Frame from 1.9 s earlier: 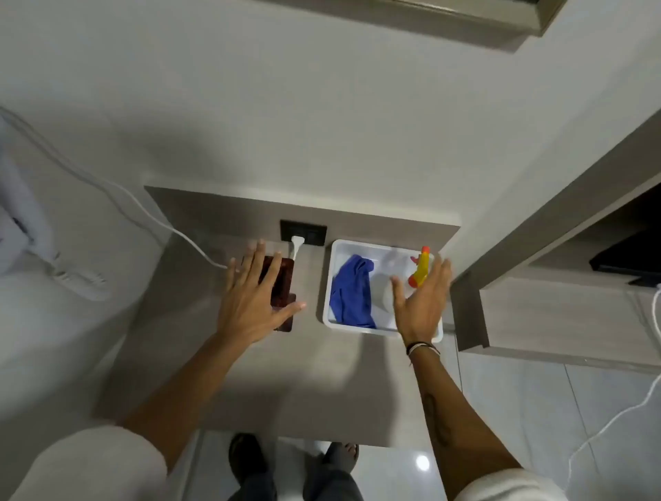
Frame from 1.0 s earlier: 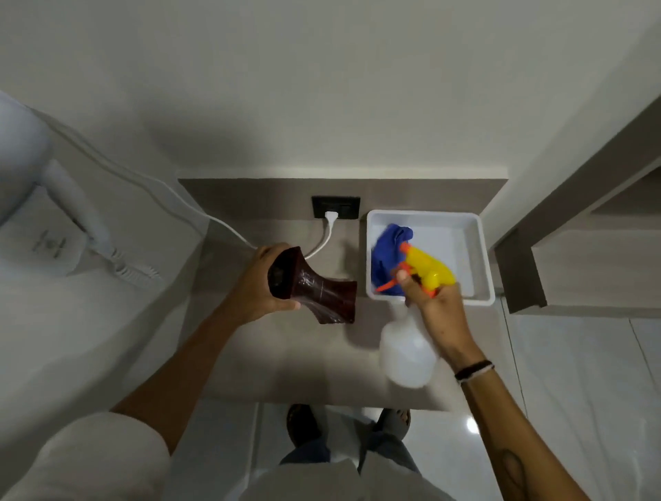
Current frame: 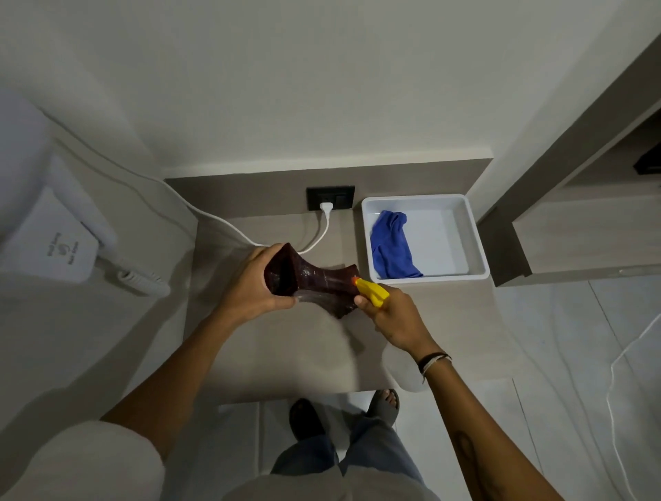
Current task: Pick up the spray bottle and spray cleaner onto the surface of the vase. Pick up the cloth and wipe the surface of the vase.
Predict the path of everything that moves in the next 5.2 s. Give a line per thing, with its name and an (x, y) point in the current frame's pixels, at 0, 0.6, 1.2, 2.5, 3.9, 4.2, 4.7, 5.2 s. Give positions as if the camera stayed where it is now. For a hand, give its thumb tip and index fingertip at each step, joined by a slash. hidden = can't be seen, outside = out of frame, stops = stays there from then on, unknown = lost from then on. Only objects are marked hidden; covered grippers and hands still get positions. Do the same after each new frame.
dark red vase: (315, 281) (316, 291) (312, 289) (319, 296) (323, 277) (323, 276) (328, 277) (308, 291)
spray bottle with yellow nozzle: (387, 325) (371, 311) (352, 315) (384, 321) (447, 233) stops
blue cloth: (391, 248) (391, 248) (391, 248) (391, 248) (385, 241) (383, 240) (403, 244) (352, 315)
left hand: (296, 302)/(287, 248) (305, 282)/(292, 260) (293, 273)/(279, 285) (293, 284)/(278, 291) (326, 305)/(310, 248) (329, 300)/(308, 245) (322, 300)/(303, 248) (291, 319)/(287, 264)
right hand: (355, 294)/(357, 282) (353, 305)/(352, 294) (335, 314)/(327, 295) (374, 321)/(388, 319) (378, 256)/(384, 215) (376, 254)/(385, 218) (411, 239)/(406, 214) (357, 315)/(363, 276)

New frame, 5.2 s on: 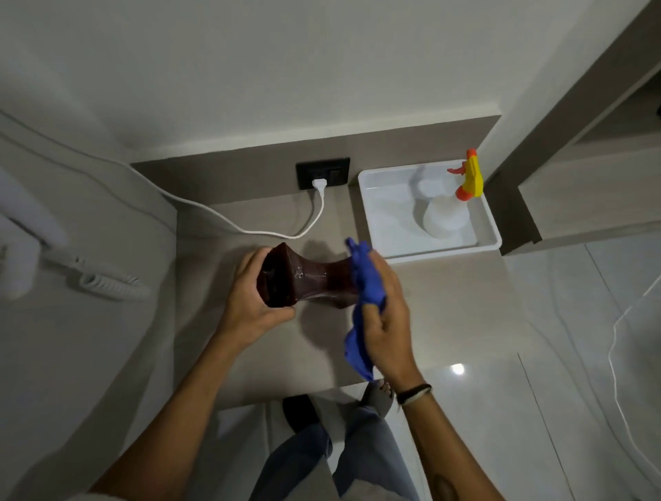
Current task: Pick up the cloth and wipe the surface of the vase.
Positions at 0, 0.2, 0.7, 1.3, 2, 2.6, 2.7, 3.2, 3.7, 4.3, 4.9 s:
dark red vase: (311, 279) (334, 282) (306, 282) (339, 282) (325, 286) (334, 288) (312, 290) (313, 291) (316, 285) stops
blue cloth: (364, 302) (301, 290) (326, 290) (306, 288) (378, 312) (300, 297) (332, 291) (349, 285) (387, 307) (373, 311) (345, 281)
left hand: (294, 312)/(284, 251) (301, 309)/(286, 249) (296, 312)/(279, 253) (310, 308)/(292, 248) (310, 291)/(273, 240) (301, 311)/(285, 268) (297, 320)/(275, 264) (300, 324)/(275, 266) (301, 309)/(279, 261) (299, 312)/(273, 245) (306, 317)/(282, 259)
right hand: (368, 301)/(372, 257) (316, 316)/(305, 264) (340, 316)/(330, 264) (312, 316)/(308, 262) (384, 305)/(370, 275) (316, 333)/(302, 279) (337, 323)/(334, 270) (356, 314)/(352, 269) (398, 309)/(392, 275) (379, 303)/(364, 283) (340, 310)/(343, 263)

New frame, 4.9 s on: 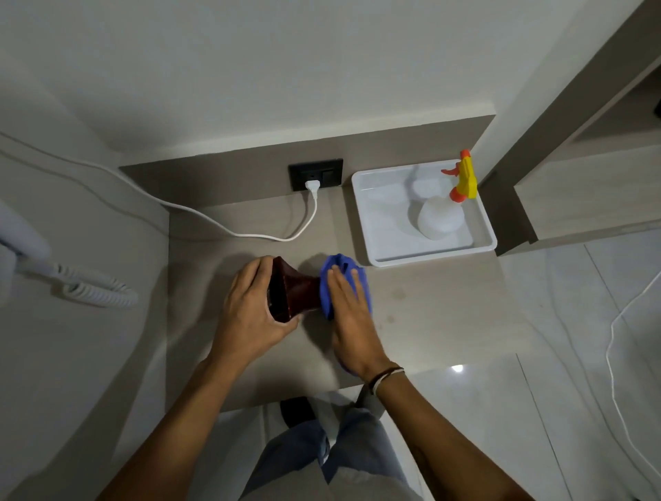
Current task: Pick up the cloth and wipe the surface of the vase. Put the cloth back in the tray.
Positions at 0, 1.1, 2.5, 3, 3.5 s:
dark red vase: (308, 290) (303, 294) (307, 292) (313, 284) (320, 259)
blue cloth: (337, 284) (367, 329) (326, 287) (359, 284) (387, 207)
left hand: (297, 322)/(273, 263) (289, 289)/(249, 248) (295, 318)/(279, 263) (294, 310)/(270, 247) (327, 300)/(320, 229)
right hand: (333, 314)/(335, 266) (372, 323)/(362, 290) (333, 323)/(330, 275) (371, 321)/(363, 274) (394, 223)/(389, 184)

